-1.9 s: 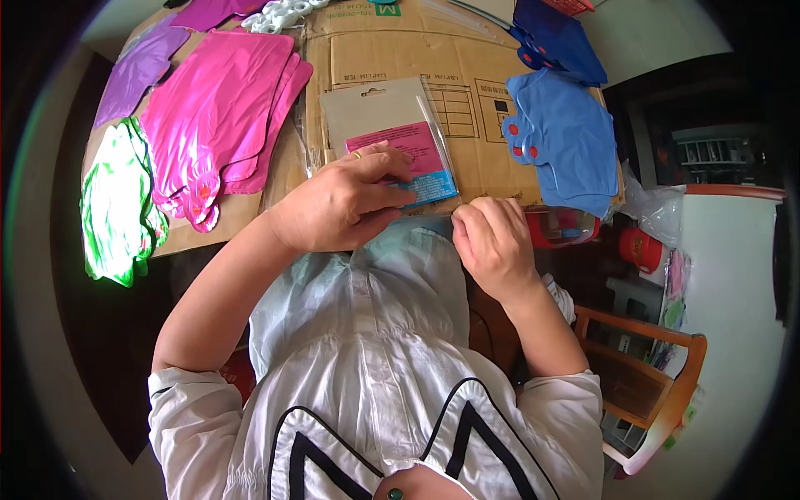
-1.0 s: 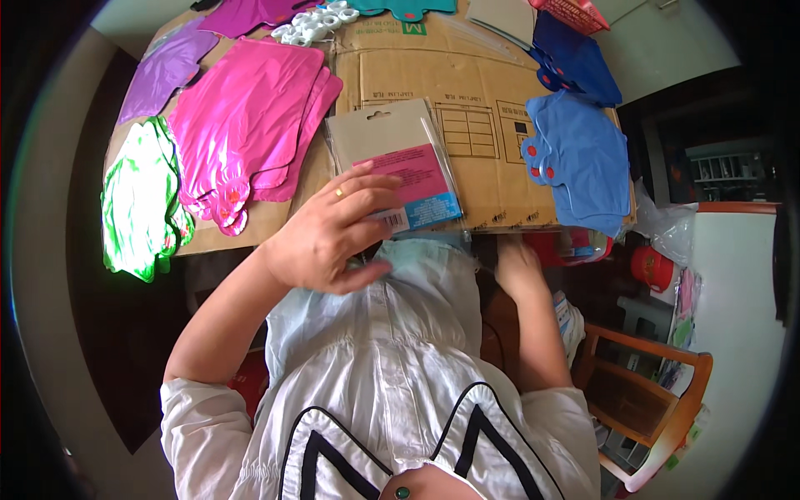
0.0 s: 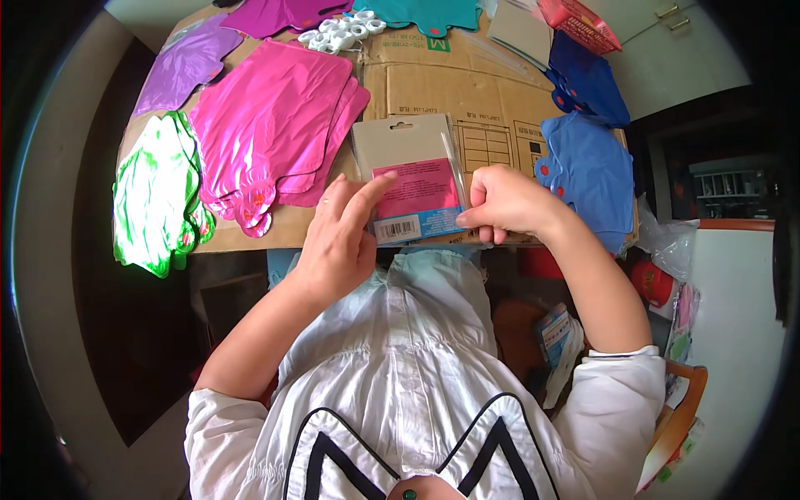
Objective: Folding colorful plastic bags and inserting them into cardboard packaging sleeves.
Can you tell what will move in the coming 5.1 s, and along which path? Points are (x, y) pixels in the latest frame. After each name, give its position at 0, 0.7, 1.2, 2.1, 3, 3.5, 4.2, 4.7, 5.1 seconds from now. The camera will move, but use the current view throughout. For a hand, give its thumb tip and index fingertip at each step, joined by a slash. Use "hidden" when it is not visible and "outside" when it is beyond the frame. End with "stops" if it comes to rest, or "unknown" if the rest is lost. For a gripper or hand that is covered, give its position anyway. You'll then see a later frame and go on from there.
clear packet with cardboard insert and pink label: (409, 177) (416, 182) (508, 256) hidden hidden hidden hidden hidden hidden
pink foil balloon: (271, 119) (271, 119) (271, 119) (271, 119) (251, 117) (261, 114) outside (418, 108) (413, 114)
left hand: (362, 230)/(388, 194) (414, 247)/(449, 209) (445, 324)/(465, 264) (226, 223)/(219, 215) (239, 221)/(232, 205) (265, 218)/(264, 192) (254, 187)/(250, 146) (237, 186)/(227, 154) (172, 240)/(163, 226)
right hand: (463, 222)/(480, 211) (494, 293)/(494, 277) (498, 302)/(472, 292) (647, 204)/(646, 200) (277, 191)/(286, 180) (278, 132)/(281, 135) (512, 15)/(507, 3) (440, 213)/(444, 187) (435, 219)/(442, 181)

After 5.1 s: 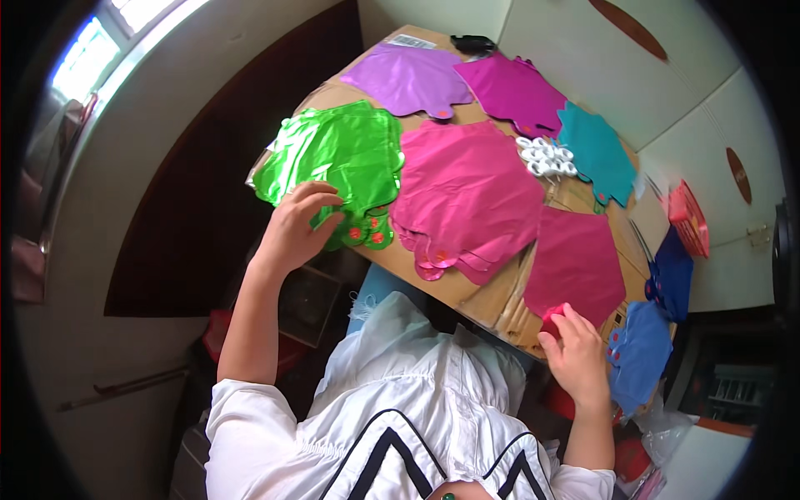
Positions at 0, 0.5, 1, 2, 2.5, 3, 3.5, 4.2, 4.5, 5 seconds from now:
pink foil balloon: (576, 266) (535, 319) stops
green foil balloon: (335, 156) (329, 157) (329, 151) (534, 48) (582, 262) stops
light purple foil balloon: (409, 79) (409, 79) (409, 79) (409, 79) (409, 79) (409, 79) (409, 79) (406, 70) (406, 67) (422, 55)
left hand: (338, 219)/(339, 202) (343, 235)/(354, 223) (346, 213)/(343, 205) (345, 217)/(341, 186) (340, 208)/(339, 180) (341, 194)/(339, 169) (387, 127)/(390, 116) (409, 108)/(407, 106) (422, 104)/(411, 100) (419, 111)/(399, 65)
right hand: (543, 337)/(560, 314) (371, 218)/(364, 211) (362, 202)/(363, 199) (611, 52)/(607, 53) (569, 326)/(571, 310) (559, 307)/(578, 299) (443, 119)/(445, 122) (441, 102)/(442, 101) (432, 105)/(438, 99) (459, 29)/(454, 29)

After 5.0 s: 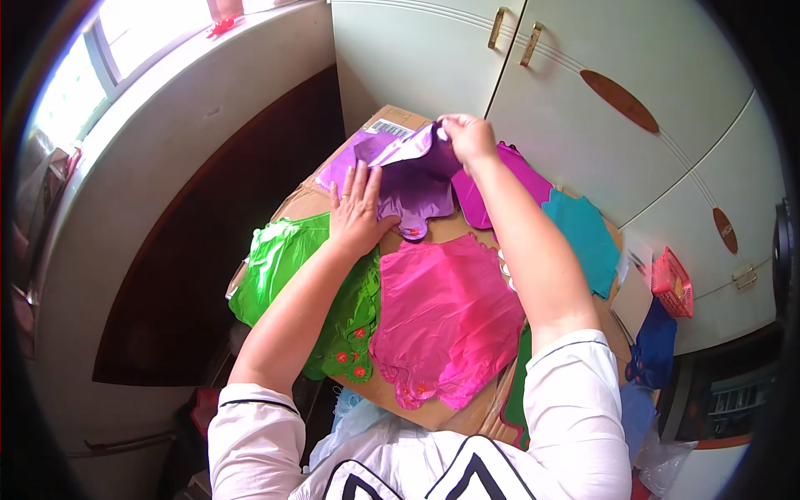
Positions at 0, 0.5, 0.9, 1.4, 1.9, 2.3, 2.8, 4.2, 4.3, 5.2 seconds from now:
light purple foil balloon: (402, 147) (520, 105) (495, 171) (496, 173) (499, 173) (493, 173) hidden (583, 234) stops
magenta foil balloon: (506, 181) (506, 181) (457, 189) (494, 223) (492, 222) (509, 217) (593, 127) (595, 270) stops
teal foil balloon: (585, 240) (585, 240) (585, 240) (585, 240) (585, 240) (585, 240) (585, 240) (585, 240) (585, 240) (558, 263)
left hand: (398, 218)/(378, 166) (390, 209)/(373, 181) (492, 240)/(506, 231) (498, 223)/(497, 219) (505, 223)/(499, 209) (496, 229)/(514, 219) (490, 236)/(506, 232) (573, 286)/(577, 285) (576, 283)/(574, 282) (580, 271)/(581, 264)
right hand: (442, 120)/(436, 119) (539, 138)/(534, 130) (514, 212)/(506, 209) (517, 215)/(508, 207) (509, 216)/(504, 213) (512, 207)/(509, 204) (659, 140)/(653, 141) (598, 273)/(594, 271) (598, 273)/(593, 269) (589, 276)/(587, 273)

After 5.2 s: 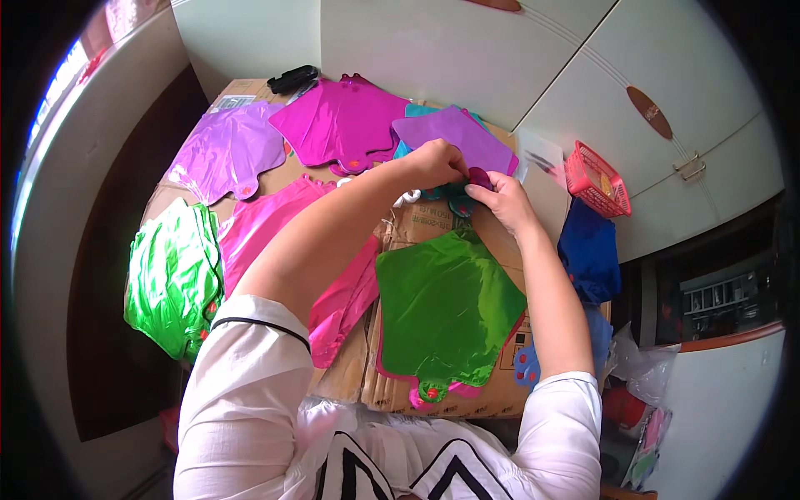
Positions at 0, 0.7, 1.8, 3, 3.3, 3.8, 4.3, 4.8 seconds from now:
light purple foil balloon: (456, 139) (455, 91) (599, 240) (675, 283) (695, 297) (590, 333) stops
magenta foil balloon: (480, 177) (491, 103) (593, 266) hidden hidden (572, 365) hidden hidden
teal foil balloon: (431, 181) (469, 137) (600, 262) (669, 273) (689, 299) (593, 357) (596, 392) (590, 356)
dark blue foil balloon: (590, 250) (590, 250) (572, 284) (617, 253) (663, 320) (566, 365) (565, 374) (561, 374)
light blue foil balloon: (595, 340) (595, 340) (595, 340) (595, 340) (595, 340) (560, 389) (557, 397) (556, 399)
left hand: (458, 183)/(460, 175) (447, 199)/(453, 194) (553, 269)/(559, 267) (559, 273)/(566, 269) (559, 278)/(574, 274) (516, 366)/(530, 363) (536, 365)/(538, 365) (529, 372)/(532, 370)
right hand: (468, 185)/(467, 184) (512, 131)/(510, 133) (591, 267)/(592, 270) (650, 262)/(647, 264) (668, 320)/(674, 312) (564, 370)/(568, 364) (560, 372)/(561, 365) (559, 371)/(560, 367)

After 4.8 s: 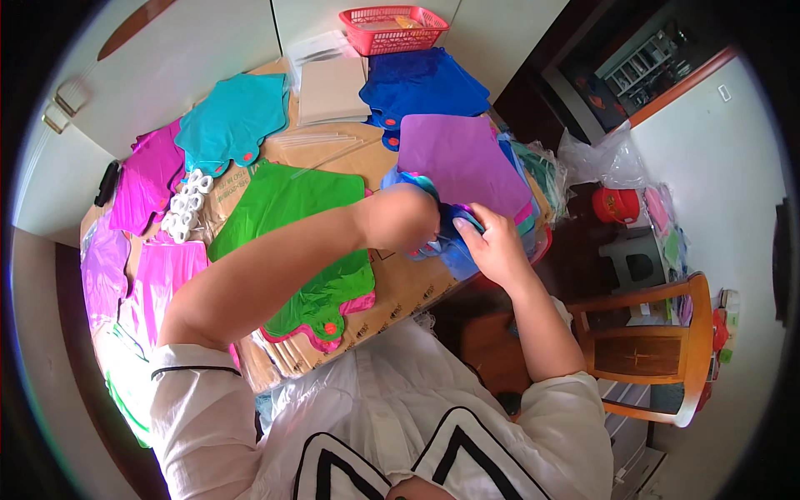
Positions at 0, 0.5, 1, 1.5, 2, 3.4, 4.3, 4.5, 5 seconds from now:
light purple foil balloon: (461, 162) (462, 162) (462, 162) (467, 161) (541, 90) (265, 254) (278, 336) (283, 332) (303, 312)
magenta foil balloon: hidden hidden hidden hidden hidden (335, 219) (337, 294) (352, 295) (311, 245)
teal foil balloon: (422, 182) (465, 226) (467, 227) (471, 217) (636, 159) (351, 227) (357, 302) (372, 305) (387, 310)
dark blue foil balloon: (450, 221) (450, 222) (447, 227) (455, 199) (607, 111) (259, 187) (260, 261) (280, 256) (279, 232)
light blue foil balloon: (455, 252) (455, 252) (455, 255) (444, 221) (567, 154) (308, 221) (311, 303) (335, 305) (332, 278)
left hand: (428, 241)/(430, 237) (432, 232)/(435, 225) (426, 243)/(430, 237) (445, 220)/(449, 215) (435, 236)/(444, 224) (363, 403)/(369, 394) (314, 400)/(353, 374) (336, 385)/(367, 361) (349, 369)/(365, 367)
right hand: (459, 219)/(461, 212) (453, 231)/(458, 217) (458, 228)/(456, 215) (448, 225)/(458, 217) (615, 166)/(613, 164) (331, 303)/(320, 298) (378, 401)/(346, 369) (379, 430)/(343, 375) (369, 415)/(350, 399)

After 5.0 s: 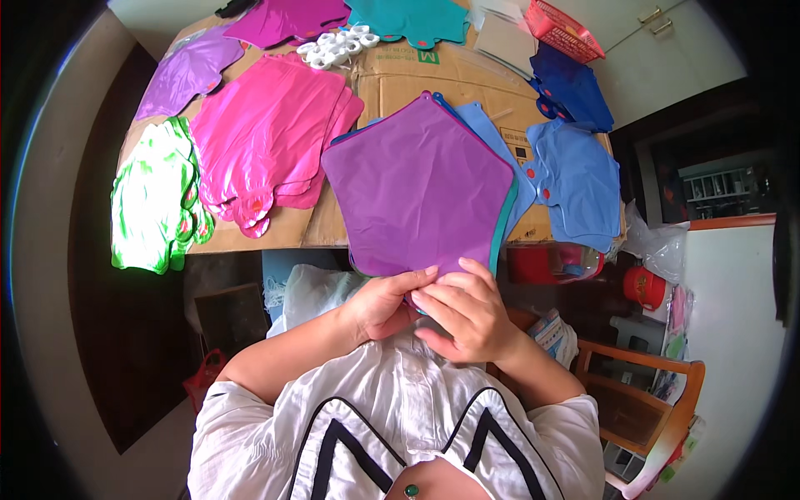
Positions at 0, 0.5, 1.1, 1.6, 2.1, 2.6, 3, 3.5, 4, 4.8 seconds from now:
light purple foil balloon: (419, 187) (416, 186) (416, 183) (441, 212) (432, 193) (407, 186) (428, 184) (422, 185) (411, 187) (422, 182)
magenta foil balloon: (469, 131) (465, 127) (467, 127) (502, 158) (346, 173) (327, 174) (332, 170) (330, 176) (330, 182) hidden
teal foil balloon: (504, 222) (502, 219) (496, 216) (506, 270) (509, 232) (497, 210) (510, 222) (509, 208) hidden hidden
light blue foil balloon: (500, 156) (507, 165) (499, 152) (533, 184) (504, 143) (516, 157) (526, 170) (519, 165) (470, 143) (380, 114)
left hand: (427, 267)/(441, 274) (423, 271)/(437, 272) (424, 275)/(438, 269) (430, 302)/(440, 304) (430, 283)/(436, 294) (443, 279)/(457, 282) (424, 283)/(447, 286) (432, 276)/(445, 277) (447, 274)/(455, 279) (446, 264)/(449, 273)
right hand: (425, 324)/(423, 295) (503, 118)/(504, 112) (507, 127)/(529, 136) (506, 224)/(505, 199) (510, 157)/(504, 150) (386, 94)/(434, 95) (449, 126)/(446, 121) (445, 124)/(445, 118) (387, 84)/(435, 89) (401, 87)/(410, 94)

